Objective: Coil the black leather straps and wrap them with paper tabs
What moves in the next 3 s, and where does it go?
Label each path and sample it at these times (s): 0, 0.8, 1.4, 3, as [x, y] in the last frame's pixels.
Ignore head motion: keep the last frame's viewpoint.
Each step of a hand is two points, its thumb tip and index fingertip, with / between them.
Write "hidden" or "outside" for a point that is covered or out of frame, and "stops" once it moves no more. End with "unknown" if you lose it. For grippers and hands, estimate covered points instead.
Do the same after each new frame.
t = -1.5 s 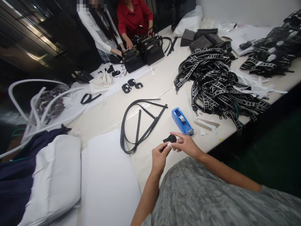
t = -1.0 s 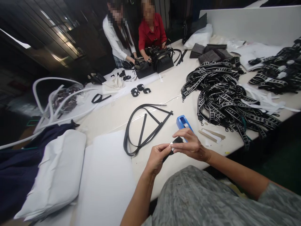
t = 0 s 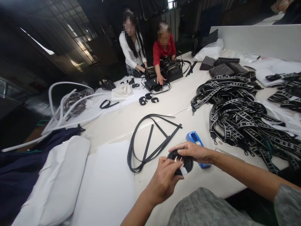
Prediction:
black leather strap coil with paper tab: [181, 162] [179, 149] [183, 161] [138, 112]
left hand: [182, 177]/[185, 166] [181, 166]/[182, 160] [186, 174]/[187, 170] [138, 113]/[137, 115]
right hand: [177, 153]/[169, 152] [178, 151]/[174, 153] [177, 155]/[170, 149] [169, 120]/[167, 120]

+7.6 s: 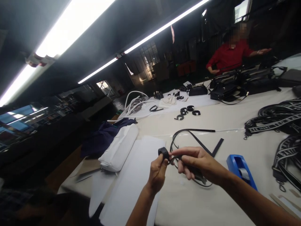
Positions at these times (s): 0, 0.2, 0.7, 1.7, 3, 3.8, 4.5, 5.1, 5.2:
black leather strap: [166, 155] [172, 165] [156, 162] [102, 109] [146, 150] [179, 177] [154, 157] [177, 181] [178, 185]
left hand: [167, 158]/[173, 157] [169, 170]/[178, 171] [144, 157]/[156, 170] [66, 62]/[89, 61] [134, 140]/[136, 135] [176, 189]/[185, 189] [149, 154]/[154, 151] [173, 174]/[183, 183] [172, 176]/[185, 187]
right hand: [179, 159]/[170, 156] [176, 147]/[170, 145] [162, 152]/[167, 162] [133, 137]/[126, 136] [162, 168]/[165, 145] [173, 147]/[167, 140] [174, 177]/[167, 167] [178, 165]/[176, 169] [177, 166]/[179, 170]

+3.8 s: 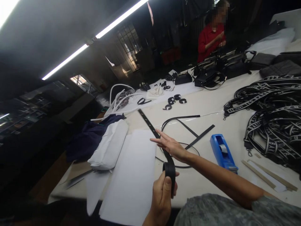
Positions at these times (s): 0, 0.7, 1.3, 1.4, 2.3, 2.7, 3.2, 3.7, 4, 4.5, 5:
black leather strap: [169, 164] [143, 150] [168, 168] [170, 171] [167, 158] [170, 148] [177, 142] [185, 148] [191, 144] [190, 148] [190, 150]
left hand: [167, 176]/[176, 173] [136, 149]/[143, 144] [164, 162]/[174, 168] [163, 164]/[176, 172] [158, 148]/[169, 156] [159, 139]/[168, 144] [170, 134]/[173, 140] [181, 136]/[179, 148] [179, 141]/[181, 141] [194, 154]/[195, 150] [191, 155]/[193, 153]
right hand: [161, 138]/[155, 131] [165, 165]/[158, 157] [167, 154]/[167, 157] [167, 154]/[169, 158] [175, 151]/[168, 149] [179, 142]/[172, 138] [186, 139]/[183, 135] [193, 154]/[186, 151] [189, 151]/[186, 149] [190, 157]/[186, 155] [187, 158]/[185, 158]

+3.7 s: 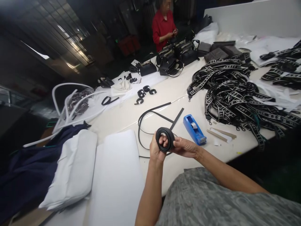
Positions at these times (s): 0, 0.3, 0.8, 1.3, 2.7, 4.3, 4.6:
black leather strap: [165, 139] [169, 133] [170, 136] [170, 138] [189, 163] hidden [164, 142]
brown and white paper tab: [217, 136] [217, 136] [217, 136] [217, 136] [217, 136] [212, 131] [204, 125]
left hand: [158, 128]/[160, 141] [158, 134]/[159, 133] [174, 142]/[174, 137] [172, 143]/[173, 141] [189, 167]/[190, 172] unknown
right hand: [173, 142]/[167, 142] [170, 141]/[166, 139] [172, 145]/[168, 145] [169, 147]/[167, 148] [213, 135]/[215, 133] [213, 126]/[214, 125] [206, 127]/[207, 128]

